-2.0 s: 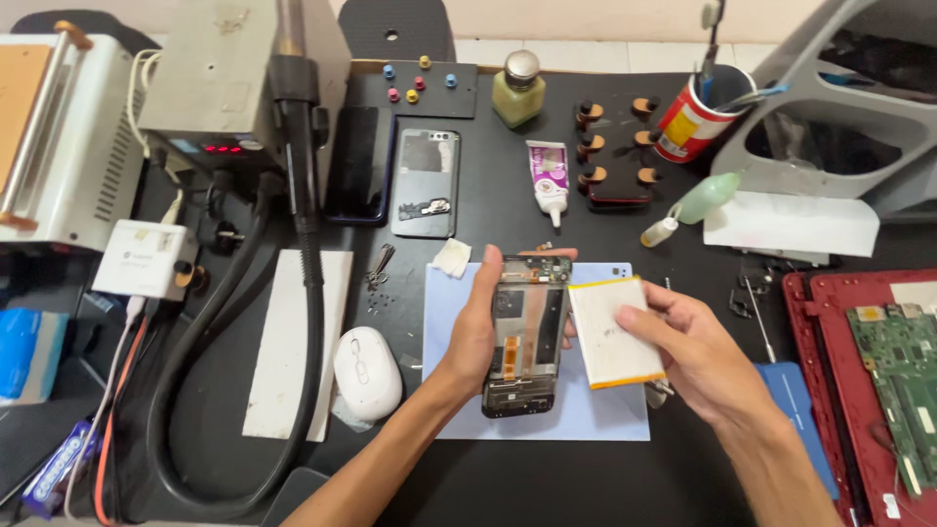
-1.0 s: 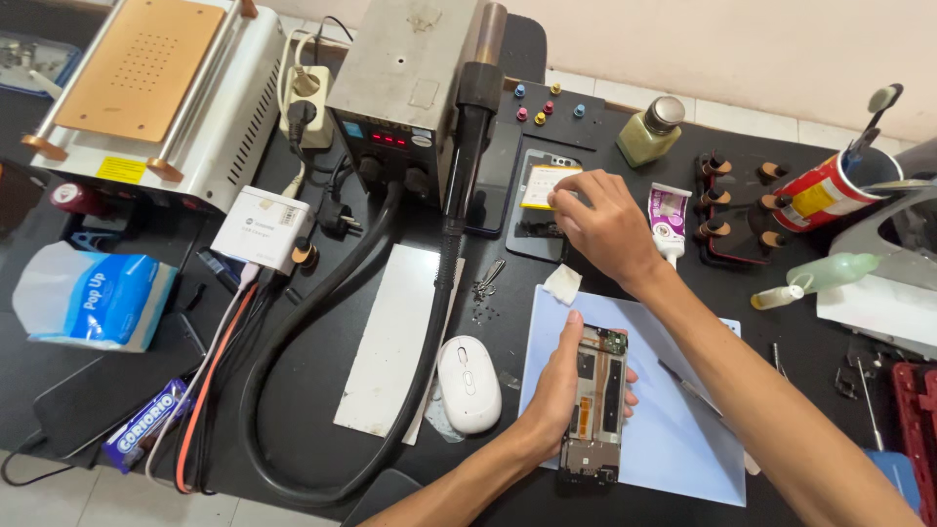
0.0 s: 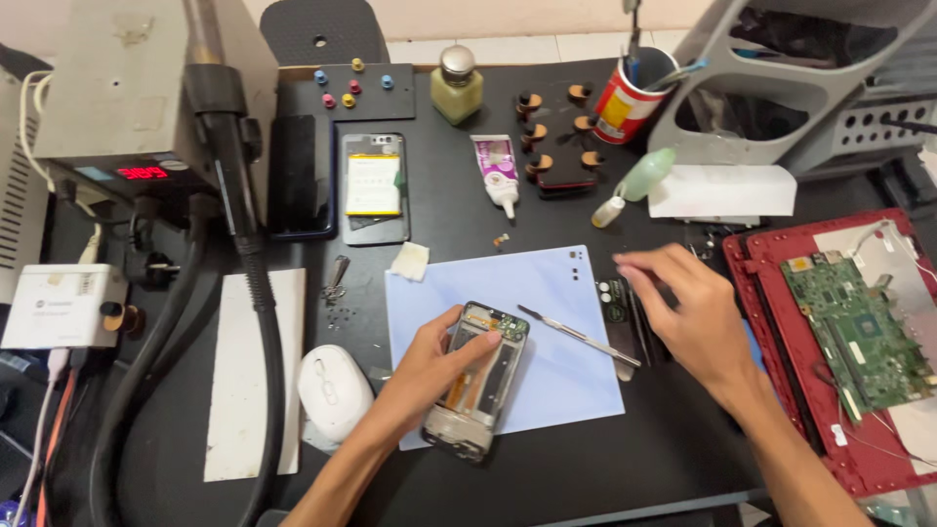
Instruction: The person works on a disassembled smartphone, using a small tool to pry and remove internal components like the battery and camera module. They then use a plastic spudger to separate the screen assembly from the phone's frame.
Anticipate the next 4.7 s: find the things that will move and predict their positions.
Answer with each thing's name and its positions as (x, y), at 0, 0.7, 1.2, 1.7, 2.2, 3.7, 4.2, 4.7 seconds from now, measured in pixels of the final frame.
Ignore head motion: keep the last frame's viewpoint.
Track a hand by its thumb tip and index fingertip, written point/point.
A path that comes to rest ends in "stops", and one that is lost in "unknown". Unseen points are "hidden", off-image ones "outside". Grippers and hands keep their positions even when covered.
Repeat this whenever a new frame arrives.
disassembled smartphone frame: (476, 381) (524, 381) (502, 368) (519, 350) (514, 345) (515, 347) (510, 349) (512, 335)
silver craft knife: (580, 337) (580, 337) (568, 331) (610, 305) (685, 49) hidden hidden hidden
black precision screwdriver: (640, 325) (678, 321) (637, 359) (655, 290) (718, 73) (779, 257) outside (734, 181)
thin metal rod tool: hidden (637, 304) (637, 304) (637, 304) (637, 304) (676, 251) hidden hidden
left hand: (495, 336)/(496, 335) (575, 363)/(566, 332) (550, 354)/(530, 338) (545, 379)/(543, 314) (544, 387)/(544, 313) (540, 384)/(543, 317) (542, 391)/(542, 317) (533, 379)/(531, 308)
right hand: (628, 274)/(625, 257) (674, 341)/(687, 296) (610, 356)/(621, 337) (621, 290)/(630, 263) (690, 53)/outside (701, 259)/(715, 247) (676, 14)/outside (705, 193)/(716, 191)

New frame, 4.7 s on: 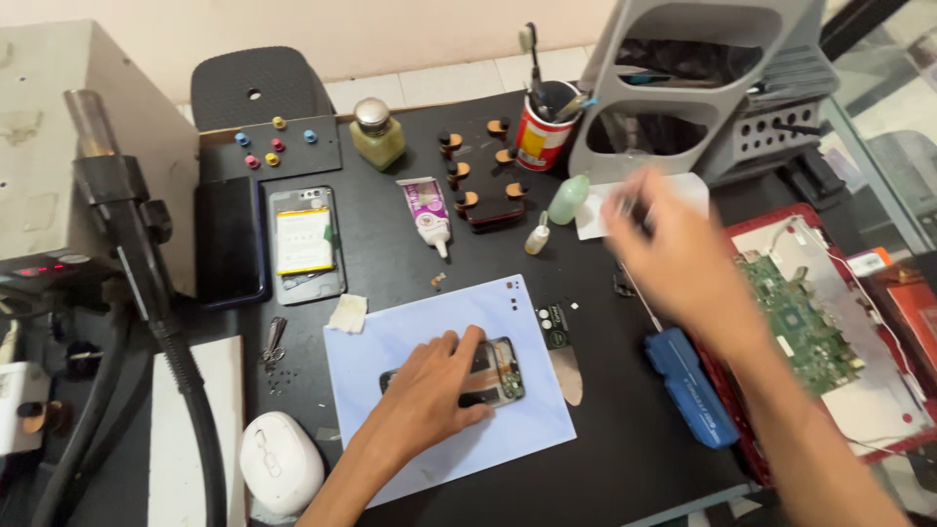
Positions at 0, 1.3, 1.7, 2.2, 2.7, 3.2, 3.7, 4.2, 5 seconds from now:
disassembled smartphone frame: (455, 379) (458, 398) stops
black precision screwdriver: (635, 212) (600, 389) stops
white paper envelope: (641, 203) (668, 214) (543, 324) (500, 329) (498, 343) (473, 306) stops
left hand: (484, 418)/(475, 346) (552, 370)/(538, 298) (573, 391)/(536, 290) (501, 346)/(486, 296) (520, 356)/(493, 308) (480, 345)/(477, 278) (466, 344)/(476, 279) (470, 347)/(478, 280) (474, 350)/(476, 280)
right hand: (617, 222)/(629, 218) (705, 208)/(729, 201) (576, 340)/(586, 323) (573, 306)/(580, 295) (580, 315)/(581, 304) (594, 292)/(586, 281) (590, 314)/(598, 306) (580, 314)/(589, 305) (581, 321)/(593, 314)

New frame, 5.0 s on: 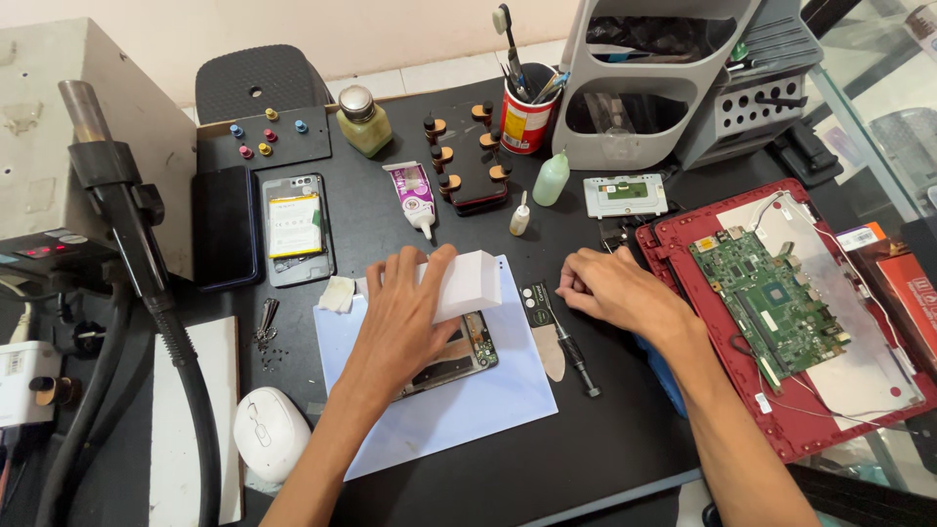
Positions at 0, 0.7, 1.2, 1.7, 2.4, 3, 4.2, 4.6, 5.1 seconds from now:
white paper envelope: (454, 285) (498, 308) (506, 305) (501, 304) (484, 295) (499, 307) (457, 277) (465, 287) (486, 301)
left hand: (454, 321)/(451, 252) (497, 342)/(493, 269) (498, 343)/(497, 269) (497, 342)/(497, 267) (481, 331)/(474, 260) (500, 345)/(497, 272) (454, 317)/(441, 247) (462, 327)/(453, 258) (481, 338)/(480, 272)
right hand: (563, 295)/(575, 289) (540, 315)/(538, 300) (585, 275)/(578, 263) (589, 282)/(596, 273) (580, 285)/(591, 275) (539, 321)/(546, 294) (553, 282)/(557, 268) (545, 282)/(548, 270) (532, 291)/(527, 279)

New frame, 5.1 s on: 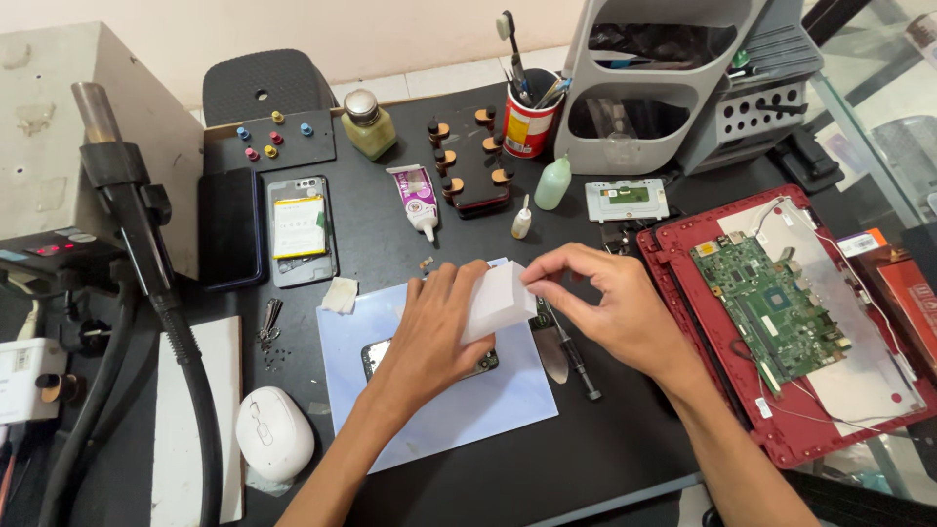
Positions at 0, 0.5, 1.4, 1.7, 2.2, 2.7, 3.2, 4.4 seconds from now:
white paper envelope: (490, 302) (475, 287) (479, 289) (476, 289) (478, 290) (474, 288) (476, 286) (627, 259)
left hand: (485, 338)/(484, 272) (471, 330)/(463, 258) (473, 331)/(468, 265) (474, 329)/(466, 263) (474, 332)/(470, 265) (468, 328)/(462, 262) (471, 330)/(466, 261) (520, 360)/(511, 295)
right hand: (536, 291)/(530, 279) (537, 261)/(539, 247) (549, 244)/(542, 236) (536, 265)/(545, 259) (542, 263)/(544, 264) (539, 284)/(543, 275) (539, 314)/(547, 306) (692, 218)/(691, 225)

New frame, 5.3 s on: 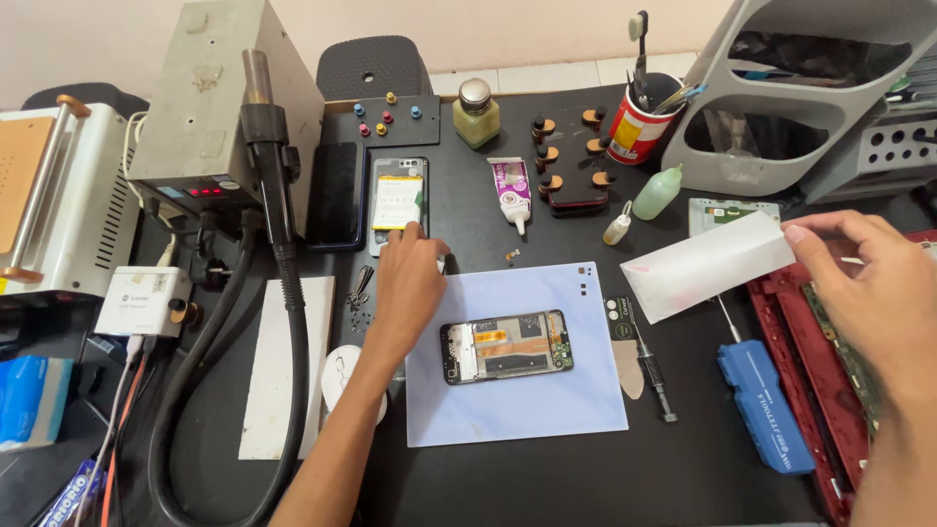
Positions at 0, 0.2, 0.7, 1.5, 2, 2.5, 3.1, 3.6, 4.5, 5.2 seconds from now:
disassembled smartphone frame: (507, 347) (507, 347) (507, 347) (507, 347) (507, 347) (507, 347) (507, 347) (507, 347) (514, 348) (515, 370)
white paper envelope: (709, 266) (704, 267) (706, 267) (697, 259) (687, 261) (663, 278) (596, 311) (712, 273) (712, 265) (712, 265)
left hand: (427, 271)/(442, 254) (433, 259)/(440, 244) (439, 275)/(442, 276) (436, 239)/(435, 239) (442, 274)/(447, 274) (464, 246)/(462, 248) (584, 318)/(579, 301) (555, 284)/(561, 262) (497, 379)/(477, 291) (509, 375)/(499, 306)
right hand: (796, 236)/(798, 225) (780, 239)/(786, 227) (767, 240)/(792, 219) (738, 270)/(754, 243) (718, 278)/(732, 253) (699, 292)/(711, 271) (609, 362)/(591, 336) (776, 248)/(787, 231) (540, 389)/(541, 316) (635, 389)/(658, 353)

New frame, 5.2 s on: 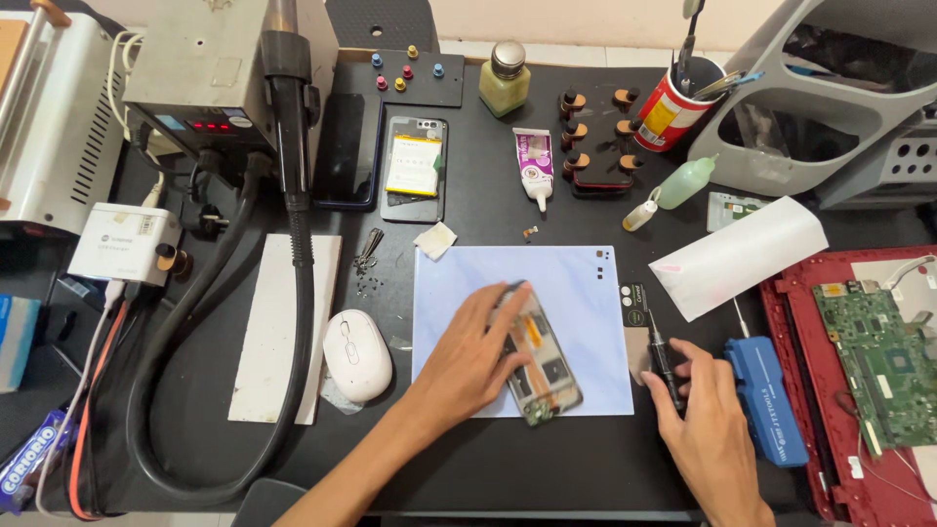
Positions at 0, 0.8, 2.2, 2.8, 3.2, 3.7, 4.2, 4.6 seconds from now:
disassembled smartphone frame: (536, 353) (544, 378) stops
black precision screwdriver: (662, 363) (608, 259) (545, 299) (542, 302) (544, 297) stops
left hand: (528, 358)/(525, 286) (532, 358)/(516, 287) (529, 346)/(520, 304) (529, 347)/(519, 308) (531, 348)/(520, 307) (528, 346)/(516, 304) stops
right hand: (648, 381)/(675, 347) (605, 262)/(597, 244) (534, 307)/(558, 286) (541, 292)/(543, 280) (542, 296)/(549, 282) (536, 294)/(541, 279) (528, 297)/(542, 278) (536, 294)/(542, 279)

